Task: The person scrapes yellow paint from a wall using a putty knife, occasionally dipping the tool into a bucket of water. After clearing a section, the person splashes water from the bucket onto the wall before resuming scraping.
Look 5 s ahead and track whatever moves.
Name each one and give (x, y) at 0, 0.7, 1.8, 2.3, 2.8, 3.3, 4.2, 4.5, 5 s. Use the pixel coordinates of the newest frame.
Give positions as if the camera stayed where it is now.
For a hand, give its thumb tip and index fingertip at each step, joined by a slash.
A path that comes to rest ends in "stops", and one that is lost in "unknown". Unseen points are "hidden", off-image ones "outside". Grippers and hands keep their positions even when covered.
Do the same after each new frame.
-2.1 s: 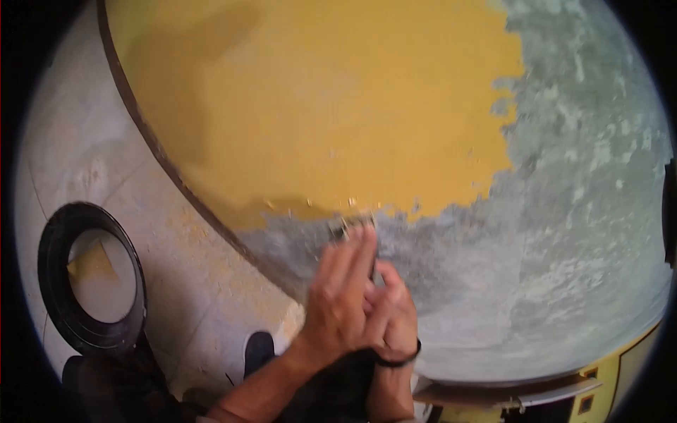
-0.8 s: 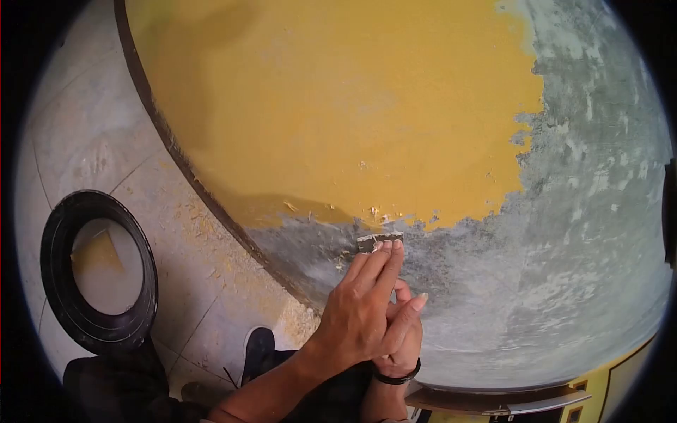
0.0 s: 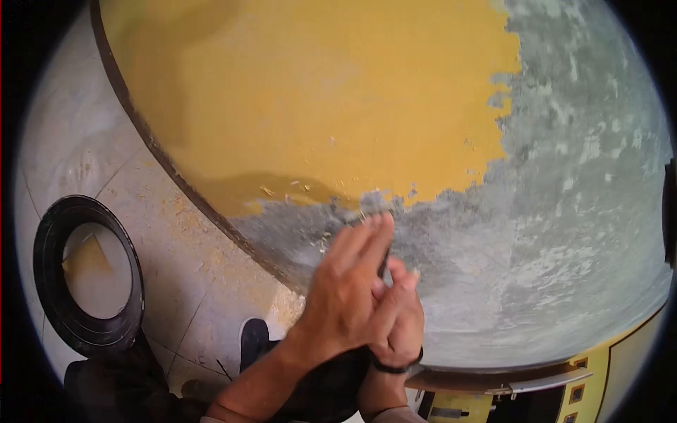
putty knife with wooden handle: (376, 254) (394, 245) (425, 246) (437, 233) (438, 224) (405, 242) (446, 240) (457, 238) (464, 235)
left hand: (413, 281)/(387, 220) (430, 283)/(405, 223) (470, 287)/(446, 214) (483, 284)/(455, 206) (481, 277)/(457, 193) (450, 299)/(422, 219) (489, 295)/(470, 212) (504, 299)/(483, 219) (507, 299)/(487, 209)
right hand: (390, 288)/(388, 264) (403, 275)/(401, 255) (429, 270)/(432, 253) (451, 276)/(446, 257) (454, 269)/(446, 249) (405, 263)/(408, 252) (448, 271)/(435, 244) (474, 265)/(449, 248) (472, 271)/(463, 244)

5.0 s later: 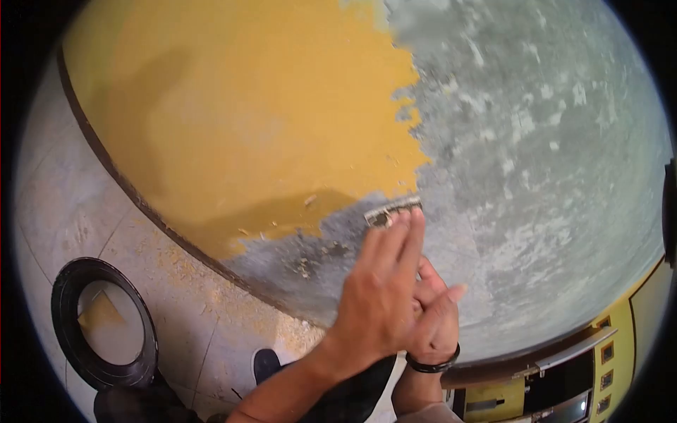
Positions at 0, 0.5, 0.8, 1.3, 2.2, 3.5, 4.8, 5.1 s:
putty knife with wooden handle: (403, 240) (259, 269) (238, 287) (265, 303) (244, 274) (205, 295) (117, 338) (247, 321)
left hand: (460, 290)/(419, 213) (204, 241)/(239, 237) (192, 212)/(218, 210) (208, 267)/(214, 269) (193, 265)/(205, 266) (185, 274)/(197, 274) (211, 354)/(190, 338) (227, 337)/(208, 324)
right hand: (417, 270)/(409, 247) (264, 293)/(260, 281) (240, 298)/(233, 289) (274, 325)/(268, 319) (247, 288)/(246, 278) (215, 302)/(213, 291) (140, 340)/(126, 322) (248, 330)/(226, 296)

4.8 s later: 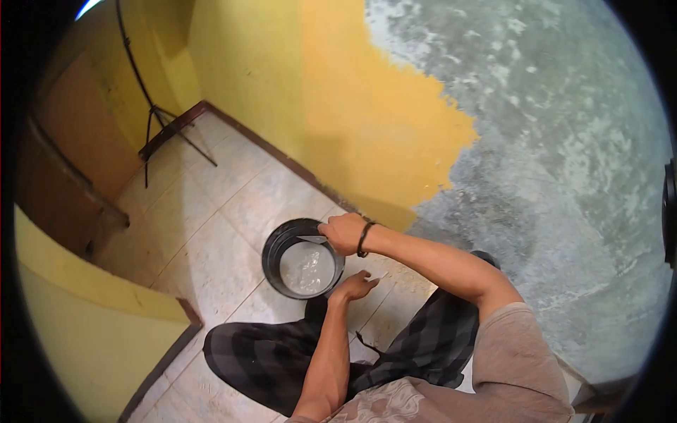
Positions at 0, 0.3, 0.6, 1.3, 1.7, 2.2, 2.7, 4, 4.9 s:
putty knife with wooden handle: (320, 239) (401, 227) (463, 202) (491, 176) (489, 172) (481, 163) (485, 172) (479, 177) (486, 167)
left hand: (379, 281)/(367, 275) (393, 267)/(382, 261) (451, 177)/(445, 163) (491, 185)/(488, 158) (495, 177)/(486, 148) (486, 165)/(477, 141) (491, 175)/(483, 149) (483, 179)/(476, 155) (491, 169)/(480, 141)
right hand: (335, 239)/(329, 233) (401, 233)/(391, 211) (469, 214)/(462, 191) (498, 185)/(494, 170) (498, 186)/(493, 171) (488, 179)/(484, 163) (489, 182)/(486, 167) (483, 191)/(481, 178) (492, 176)/(489, 169)

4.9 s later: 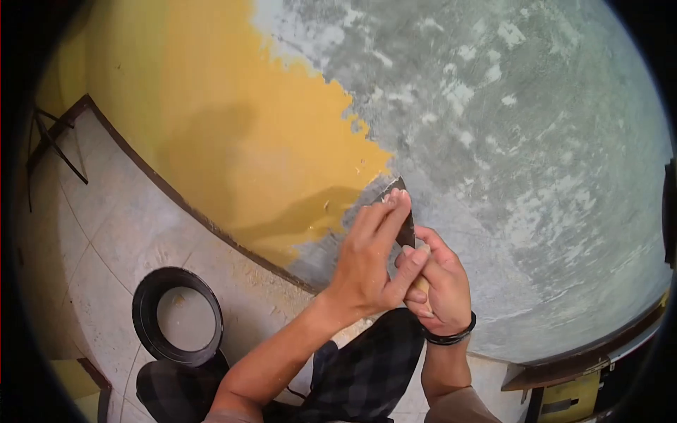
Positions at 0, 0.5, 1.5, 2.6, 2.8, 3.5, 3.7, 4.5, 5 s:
putty knife with wooden handle: (406, 235) (416, 238) (416, 225) (393, 194) (413, 216) (351, 243) (325, 274) (211, 321) (182, 316)
left hand: (417, 245)/(402, 195) (425, 252)/(413, 204) (424, 229)/(404, 183) (415, 203)/(382, 160) (434, 236)/(405, 181) (371, 226)/(352, 232) (353, 288)/(332, 277) (187, 305)/(177, 302) (174, 316)/(171, 314)
right hand: (415, 249)/(408, 229) (422, 262)/(417, 237) (425, 241)/(416, 219) (406, 204)/(393, 195) (424, 228)/(415, 212) (346, 257)/(339, 245) (319, 283)/(316, 276) (223, 329)/(216, 320) (193, 320)/(193, 317)

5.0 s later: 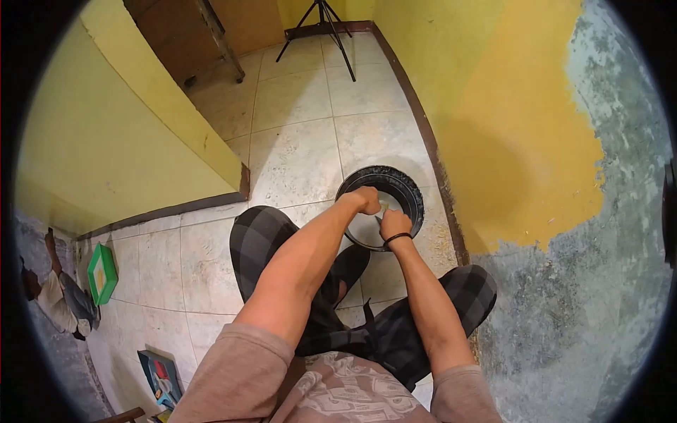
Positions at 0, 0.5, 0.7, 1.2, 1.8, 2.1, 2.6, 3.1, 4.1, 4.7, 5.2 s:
putty knife with wooden handle: (382, 211) (432, 220) (453, 232) (443, 242) (477, 239) (521, 260) (590, 266) (595, 248) (580, 274) (595, 239) (590, 255)
left hand: (376, 206)/(372, 204) (352, 230)/(349, 228) (394, 212)/(386, 210) (410, 202)/(399, 197) (428, 202)/(419, 198) (494, 220)/(498, 206) (521, 260)/(527, 255) (524, 247)/(528, 242) (582, 280)/(589, 248) (602, 249)/(602, 220) (596, 259)/(598, 230)
right hand: (387, 221)/(388, 220) (439, 224)/(443, 219) (461, 237)/(462, 236) (448, 243)/(451, 240) (474, 255)/(472, 252) (509, 289)/(516, 276) (585, 287)/(591, 276) (593, 267)/(596, 259) (581, 287)/(585, 267) (597, 256)/(597, 241) (591, 273)/(593, 258)

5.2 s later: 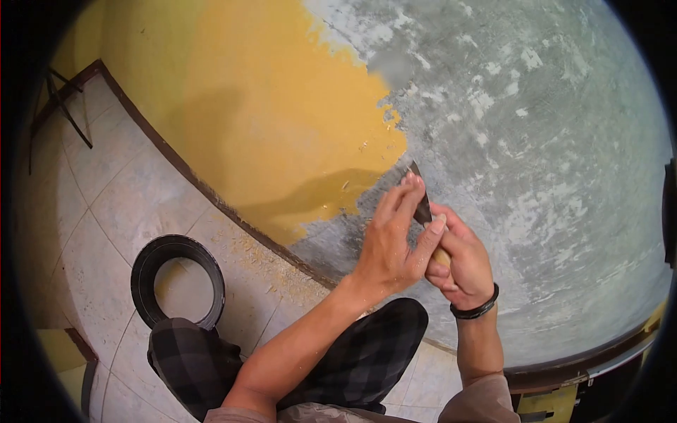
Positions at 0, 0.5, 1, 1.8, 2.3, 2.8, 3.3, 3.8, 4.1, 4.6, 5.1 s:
putty knife with wooden handle: (423, 214) (404, 191) (417, 198) (394, 235) (391, 226) (383, 222) (379, 228) (388, 239) (380, 233) (371, 222) (367, 222)
left hand: (438, 222)/(420, 183) (426, 198)/(400, 161) (440, 210)/(414, 170) (407, 249)/(393, 210) (408, 237)/(391, 203) (398, 228)/(383, 201) (393, 237)/(380, 205) (404, 253)/(389, 217) (394, 240)/(376, 208) (390, 235)/(374, 204) (382, 230)/(368, 200)
right hand: (436, 230)/(427, 207) (425, 199)/(414, 183) (432, 207)/(423, 191) (398, 245)/(395, 225) (394, 235)/(393, 215) (390, 237)/(385, 220) (382, 246)/(379, 227) (394, 253)/(388, 235) (381, 246)/(377, 229) (384, 230)/(373, 221) (370, 237)/(364, 220)

